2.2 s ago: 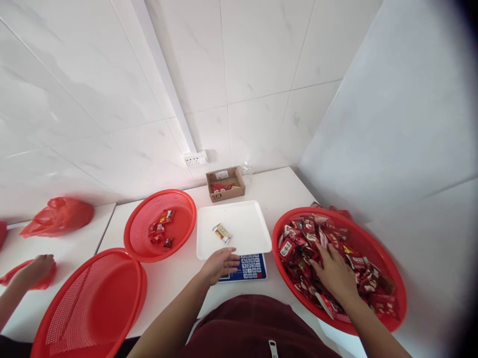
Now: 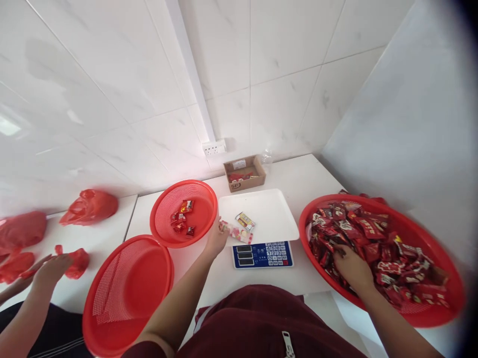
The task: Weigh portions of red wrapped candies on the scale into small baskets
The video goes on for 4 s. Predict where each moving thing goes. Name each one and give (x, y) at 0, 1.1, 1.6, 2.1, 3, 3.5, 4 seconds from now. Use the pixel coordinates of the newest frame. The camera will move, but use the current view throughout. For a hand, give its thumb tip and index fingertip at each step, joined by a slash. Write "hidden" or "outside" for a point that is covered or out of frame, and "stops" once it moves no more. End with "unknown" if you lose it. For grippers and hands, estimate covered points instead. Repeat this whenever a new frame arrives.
flat red packet with white circle: hidden (347, 253) (282, 227) (262, 223) stops
red candy with white lettering: hidden hidden hidden hidden (358, 253) (275, 221) (275, 221)
left hand: (229, 229)/(226, 218) (240, 219)/(239, 210) (223, 245)/(225, 237) (228, 245)/(230, 236) (236, 246)/(236, 236) (231, 247)/(231, 236) (231, 247)/(232, 238)

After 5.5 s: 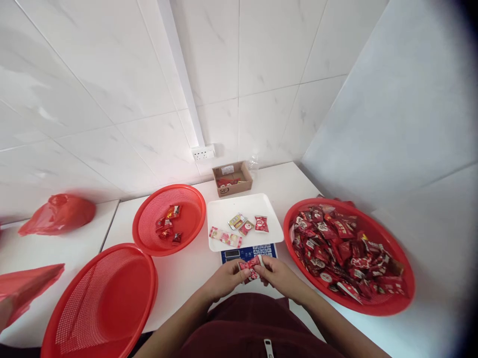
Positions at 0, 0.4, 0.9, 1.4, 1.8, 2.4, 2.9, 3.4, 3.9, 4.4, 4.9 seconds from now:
flat red packet with white circle: (246, 227) (246, 227) (253, 232) (260, 237) (250, 252) (231, 264) (237, 271) (244, 256) (269, 241) (263, 239) (260, 234)
red candy with white lettering: (251, 266) (239, 257) (224, 261) (243, 230) (249, 227) stops
left hand: (251, 268)/(251, 276) (241, 256)/(239, 261) (223, 262)/(224, 267) (241, 238)/(235, 229) (250, 241)/(248, 235) (233, 250)/(234, 243) (244, 250)/(246, 244) (240, 242)/(239, 231) (228, 264)/(227, 257) (228, 268)/(227, 260) (209, 268)/(208, 258)
right hand: (251, 264)/(255, 273) (256, 239)/(252, 236) (247, 227)/(244, 230) (258, 228)/(257, 233) (254, 250)/(249, 247) (238, 261)/(240, 274) (245, 276)/(244, 289) (251, 255)/(253, 268) (269, 243)/(269, 249) (265, 233)/(261, 225) (259, 237)/(256, 228)

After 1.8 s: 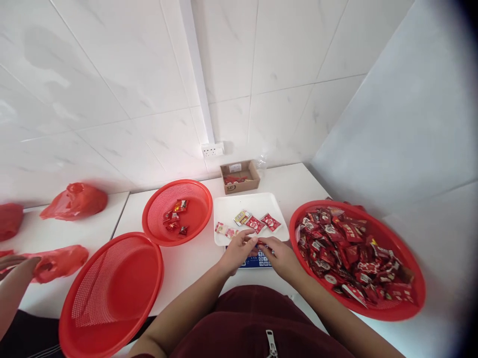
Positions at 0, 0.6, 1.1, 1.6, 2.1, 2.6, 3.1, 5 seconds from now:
flat red packet with white circle: (256, 246) (237, 255) (243, 262) (251, 248) (275, 238) (269, 236) (266, 231) (260, 231)
red plastic mesh basket: (111, 295) (111, 295) (111, 295) (111, 295) (111, 295) (111, 295) (111, 295) (140, 282)
left hand: (256, 237)/(254, 232) (239, 244)/(240, 238) (250, 244)/(252, 239) (247, 236)/(246, 226) (233, 257)/(232, 251) (232, 261)/(232, 254) (214, 260)/(214, 251) (115, 252)/(108, 248)
right hand: (260, 246)/(254, 243) (243, 254)/(245, 267) (250, 269)/(248, 281) (257, 249)/(258, 262) (275, 241)/(274, 247) (270, 231)/(267, 224) (264, 235)/(262, 226) (235, 246)/(228, 237)

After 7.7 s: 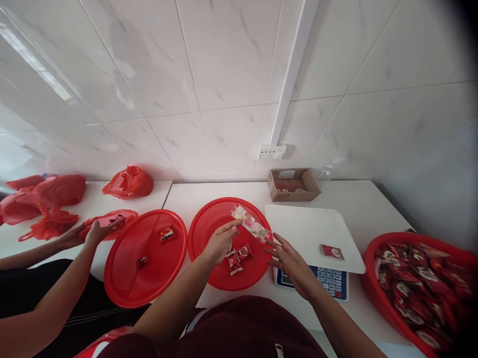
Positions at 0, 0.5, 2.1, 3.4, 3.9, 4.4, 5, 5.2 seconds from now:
long pink and white snack packet: (252, 225) (281, 254) (328, 287) (297, 269) (233, 230) (205, 213) stops
gold and white wrapped candy: (242, 235) (224, 244) (224, 244) (224, 244) hidden hidden hidden hidden
flat red packet with white circle: (332, 252) (332, 252) (332, 252) (332, 252) (332, 252) (332, 252) (326, 247) (301, 238)
left hand: (238, 226)/(242, 222) (271, 242)/(266, 235) (332, 322)/(318, 313) (299, 291)/(291, 287) unknown
right hand: (276, 243)/(270, 234) (292, 270)/(287, 283) (327, 254)/(319, 267) (396, 296)/(403, 295) unknown

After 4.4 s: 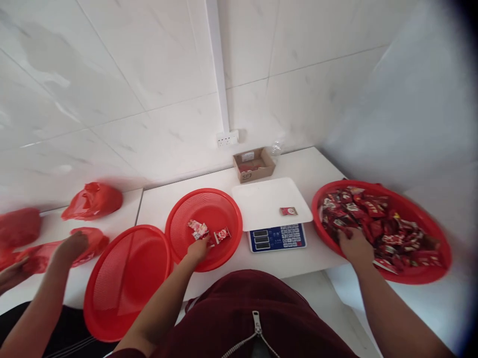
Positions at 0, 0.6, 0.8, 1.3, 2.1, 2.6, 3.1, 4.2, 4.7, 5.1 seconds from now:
flat red packet with white circle: (288, 211) (284, 211) (261, 208) hidden hidden hidden hidden hidden hidden hidden
red plastic mesh basket: (204, 229) (205, 227) (205, 227) (179, 209) (172, 206) stops
bunch of three red candies: hidden hidden hidden hidden (385, 230) (297, 204) (268, 197) (263, 199) stops
pink square packet: hidden hidden hidden hidden hidden hidden hidden (334, 216) (314, 225) (300, 224)
left hand: (213, 246)/(212, 237) (231, 263)/(229, 246) (229, 263)/(227, 246) (206, 224)/(203, 220) (246, 230)/(242, 221) (263, 238)/(258, 228) (251, 252)/(245, 241) (262, 240)/(261, 229) (316, 228)/(305, 221) (300, 225)/(293, 221)
right hand: (343, 231)/(345, 228) (289, 213)/(285, 210) (266, 211)/(262, 206) (332, 220)/(338, 212) (387, 231)/(383, 229) (307, 197)/(303, 199) (291, 181)/(283, 185) (337, 217)/(335, 210) (323, 226)/(310, 214) (340, 230)/(334, 223)

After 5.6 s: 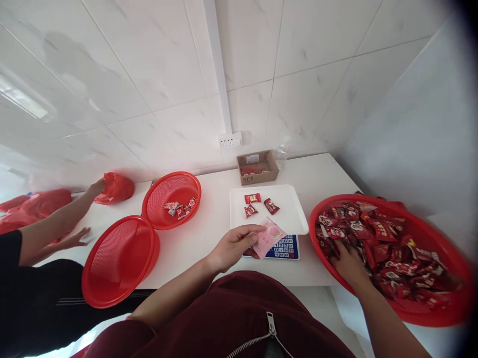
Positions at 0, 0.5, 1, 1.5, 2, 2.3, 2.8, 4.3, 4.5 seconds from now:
pink square packet: (267, 238) (266, 238) (253, 239) (243, 237) (243, 244) (243, 248) (267, 259) (365, 257) (365, 257)
pair of red wrapped candies: hidden hidden hidden (367, 233) (265, 219) (262, 217) stops
left hand: (260, 235)/(266, 229) (256, 243)/(263, 232) (247, 226)/(245, 239) (239, 227)/(240, 233) unknown
right hand: (333, 254)/(334, 239) (346, 254)/(342, 244) (349, 248)/(346, 238) (357, 232)/(362, 225) (276, 218)/(281, 210) (260, 240)/(255, 236) (270, 259)/(269, 266) (312, 252)/(307, 238) (312, 250)/(308, 238)

